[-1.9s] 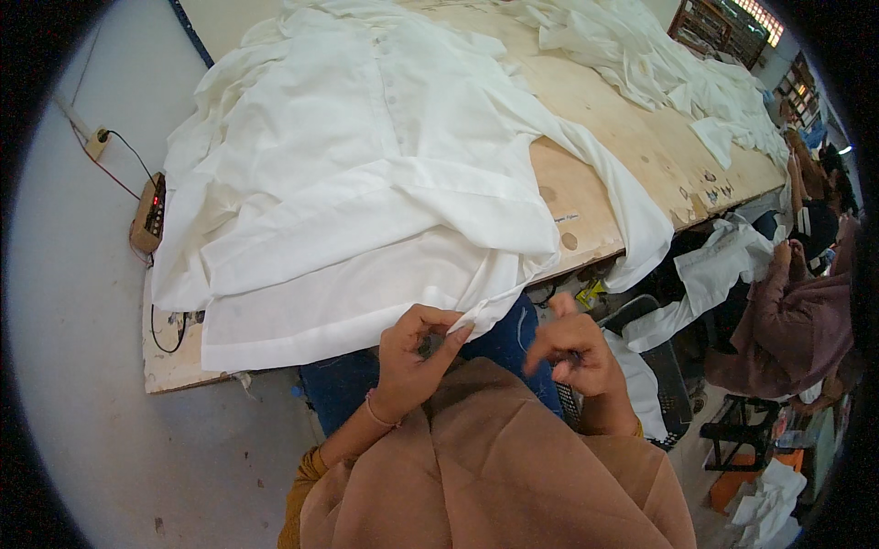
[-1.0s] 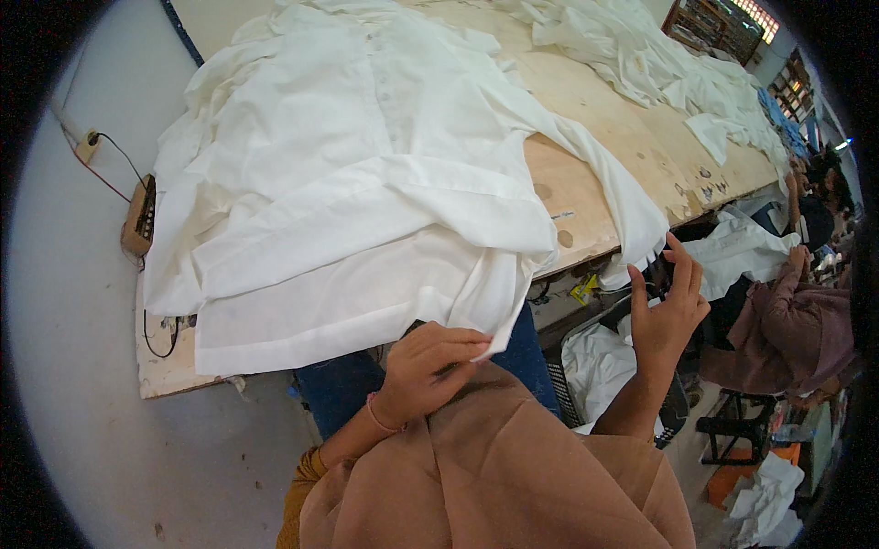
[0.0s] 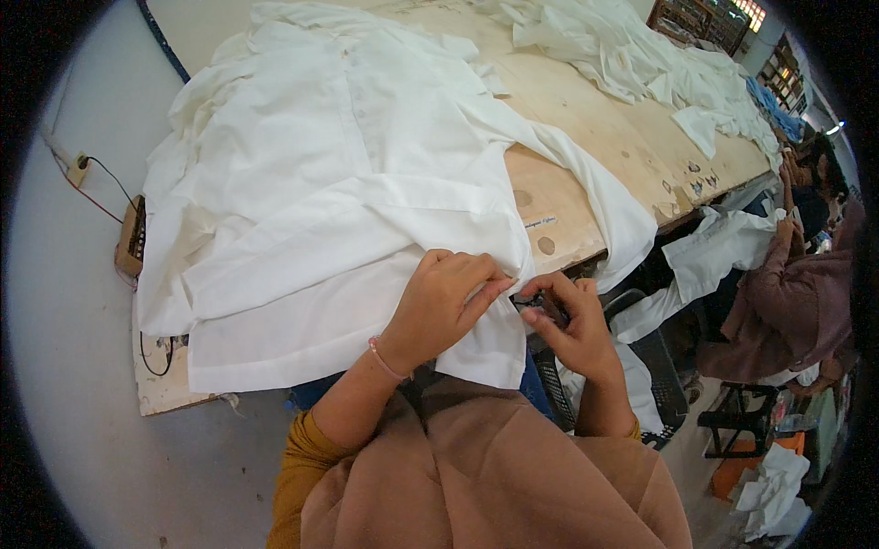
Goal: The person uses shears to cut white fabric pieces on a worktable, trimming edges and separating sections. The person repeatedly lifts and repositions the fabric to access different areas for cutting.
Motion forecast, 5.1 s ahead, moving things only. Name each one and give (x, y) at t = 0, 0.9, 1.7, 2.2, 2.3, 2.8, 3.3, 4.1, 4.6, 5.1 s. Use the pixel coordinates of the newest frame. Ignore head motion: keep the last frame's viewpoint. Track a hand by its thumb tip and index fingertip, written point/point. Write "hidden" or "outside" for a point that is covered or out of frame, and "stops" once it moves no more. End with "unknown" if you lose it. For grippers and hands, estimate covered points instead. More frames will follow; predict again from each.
white button-placket shirt: (365, 213) (361, 213) (374, 244) (368, 285) (366, 285) (355, 289) (353, 285) stops
black thread snips: (533, 302) (549, 291) (634, 296) (513, 295) (530, 305) (418, 335) (431, 321) (407, 336) (404, 330) (408, 309)
left hand: (504, 289)/(498, 284) (484, 266)/(481, 259) (237, 385)/(232, 369) (329, 362)/(295, 315) (327, 385)/(288, 334) (400, 349)/(388, 307) (402, 353)/(394, 309) (386, 354)/(373, 345) stops
right hand: (530, 308)/(530, 294) (530, 302)/(542, 288) (617, 312)/(606, 293) (513, 298)/(496, 263) (526, 317)/(511, 281) (422, 342)/(411, 318) (424, 327)/(418, 309) (411, 346)/(402, 323) (409, 336)/(399, 322) (412, 314)/(405, 299)

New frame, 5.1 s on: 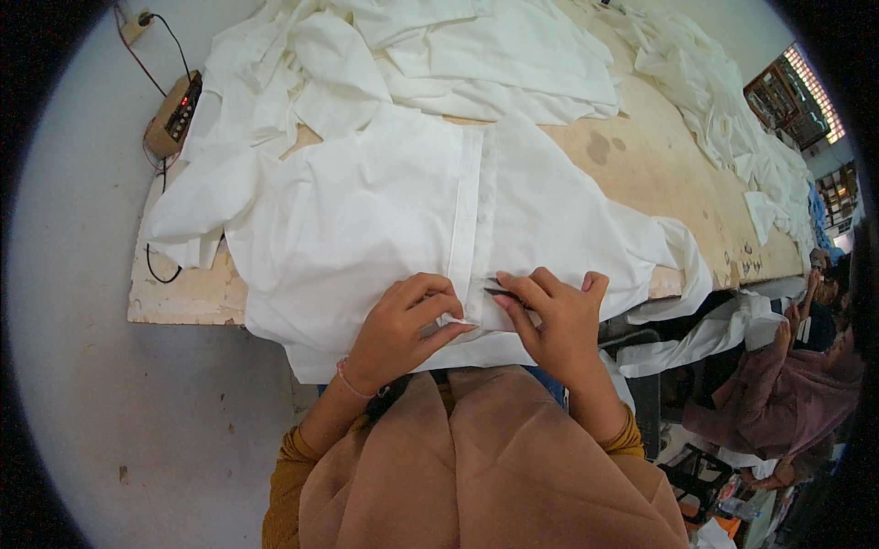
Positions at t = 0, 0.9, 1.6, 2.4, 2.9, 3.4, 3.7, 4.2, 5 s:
white button-placket shirt: (442, 240) (442, 239) (438, 235) (434, 236) (456, 260) (466, 257) (463, 259) (475, 257) (481, 254)
black thread snips: (503, 291) (514, 250) (504, 214) (524, 218) (536, 232) (515, 233) (518, 233) (537, 185) (550, 159)
left hand: (464, 327)/(454, 313) (465, 329)/(455, 315) (466, 331)/(456, 317) (470, 315)/(457, 302) (505, 218)/(486, 193) (515, 200)/(491, 195) (508, 208)/(490, 201) (511, 210)/(489, 173) (512, 211)/(487, 160)
right hand: (505, 297)/(503, 279) (508, 255)/(508, 242) (499, 218)/(505, 215) (506, 222)/(515, 211) (521, 240)/(529, 219) (526, 248)/(525, 226) (533, 246)/(528, 230) (545, 203)/(546, 177) (547, 167)/(549, 147)

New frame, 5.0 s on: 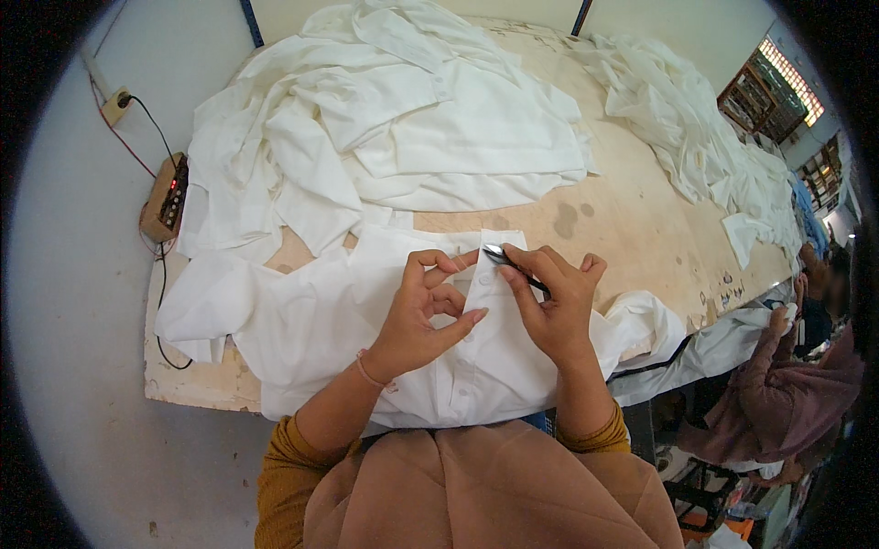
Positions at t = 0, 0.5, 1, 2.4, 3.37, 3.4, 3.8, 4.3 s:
white button-placket shirt: (450, 354) (432, 333) (426, 339) (438, 346) (436, 343) (435, 343) (432, 339) (430, 338)
black thread snips: (508, 264) (529, 290) (507, 316) (526, 414) (497, 412) (508, 417) (488, 358) (483, 355)
left hand: (476, 313)/(451, 271) (399, 239)/(392, 200) (412, 235)/(402, 223) (380, 318)/(405, 293) (438, 365)/(433, 335) (438, 365)/(433, 336) (437, 356)/(431, 330) (444, 359)/(428, 329)
right hand: (506, 272)/(507, 252) (490, 306)/(504, 266) (484, 315)/(486, 294) (529, 424)/(492, 413) (475, 398)/(480, 381) (480, 405)/(485, 387) (475, 368)/(492, 346) (474, 363)/(493, 347)

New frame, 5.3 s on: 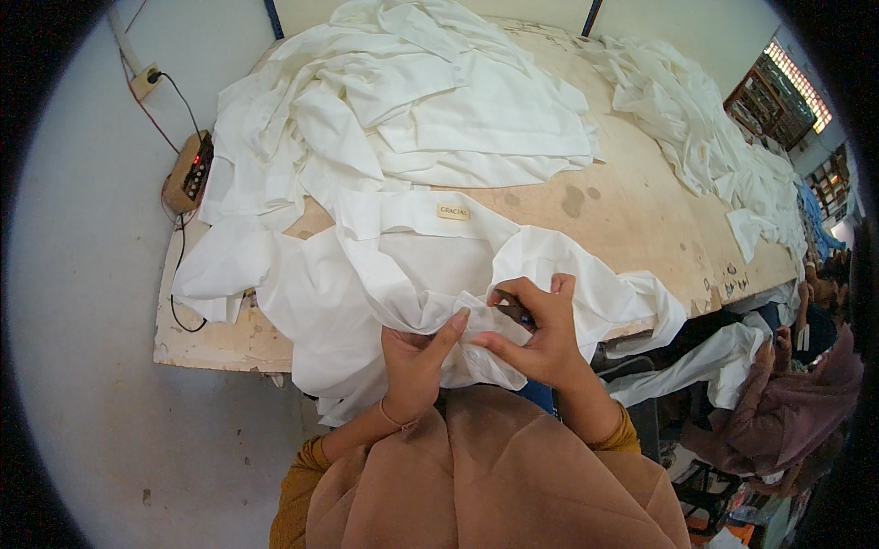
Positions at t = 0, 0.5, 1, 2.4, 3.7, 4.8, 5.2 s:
white button-placket shirt: (442, 295) (441, 294) (437, 299) (428, 306) (441, 306) (434, 312) (435, 312)
black thread snips: (514, 310) (495, 299) (540, 286) (491, 248) (496, 270) (467, 264) (466, 267)
left hand: (460, 317)/(445, 290) (462, 321)/(446, 290) (409, 346)/(418, 308) (368, 318)/(338, 300) (445, 232)/(454, 241) stops
right hand: (481, 327)/(493, 303) (485, 308)/(488, 297) (512, 289)/(518, 285) (487, 261)/(492, 241) (480, 277)/(477, 252) (469, 274)/(465, 265) (468, 276)/(464, 266)

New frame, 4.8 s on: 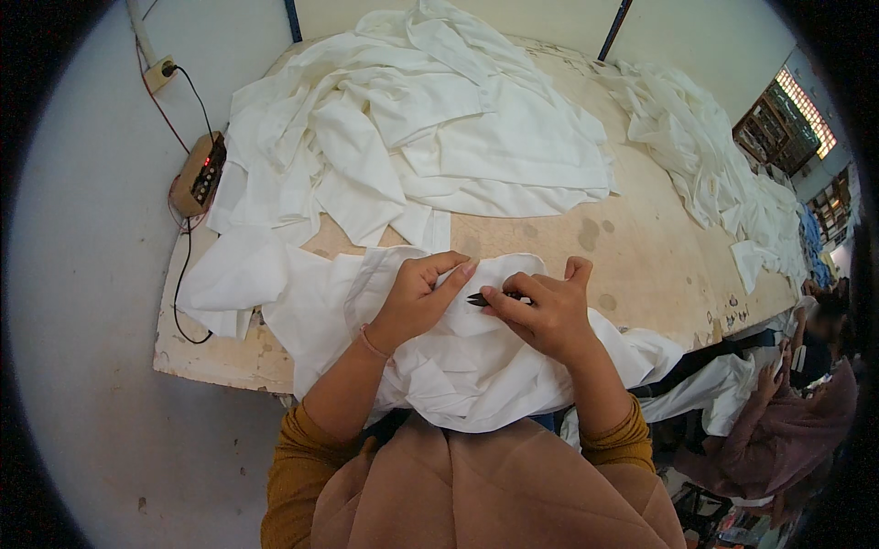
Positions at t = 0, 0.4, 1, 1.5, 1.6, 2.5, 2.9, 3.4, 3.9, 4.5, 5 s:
white button-placket shirt: (453, 343) (454, 343) (462, 335) (459, 337) (460, 338) (461, 340) (458, 341) (474, 320) (501, 304) (469, 339) (463, 330)
black thread snips: (489, 298) (488, 301) (560, 302) (531, 294) (532, 294) (510, 300) (515, 321) (554, 352) (642, 248) (526, 327) (585, 284)
left hand: (470, 267)/(476, 274) (471, 267)/(477, 277) (452, 250)/(460, 254) (449, 250)/(449, 245) (450, 250)/(451, 244) (452, 252)/(450, 245) (449, 253)/(450, 247) (501, 339)/(503, 327) (501, 326)/(507, 287) (438, 242)/(467, 232) (430, 253)/(420, 236)
right hand: (490, 307)/(487, 299) (489, 309)/(486, 300) (525, 304)/(534, 302) (515, 299)/(512, 290) (524, 302)/(528, 293) (512, 305)/(519, 301) (496, 322)/(502, 309) (537, 359)/(543, 348) (628, 284)/(618, 252) (519, 315)/(531, 293) (555, 280)/(561, 283)

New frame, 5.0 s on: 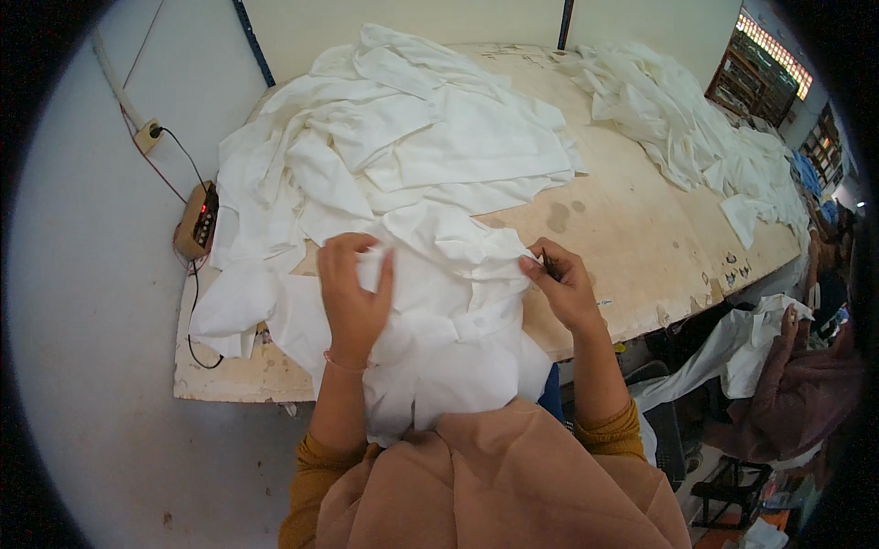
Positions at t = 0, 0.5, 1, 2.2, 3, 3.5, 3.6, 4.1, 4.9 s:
white button-placket shirt: (433, 323) (439, 331) (439, 327) (441, 327) (454, 326) (450, 322) (445, 323) (437, 327) (458, 329)
black thread snips: (548, 262) (532, 264) (601, 270) (587, 309) (522, 321) (592, 344) (554, 309) (551, 244) (536, 267)
left hand: (392, 257)/(380, 243) (442, 289)/(442, 293) (428, 275)/(437, 274) (418, 279)/(426, 283) (439, 335)/(440, 341) (442, 356)/(443, 364) (441, 371)/(443, 376) (389, 297)/(382, 281) (473, 239)/(462, 248)
right hand: (516, 263)/(524, 266) (506, 258)/(511, 255) (551, 268)/(560, 269) (561, 321)/(563, 323) (498, 315)/(499, 303) (539, 365)/(548, 359) (510, 321)/(521, 316) (526, 251)/(521, 228) (495, 264)/(495, 225)

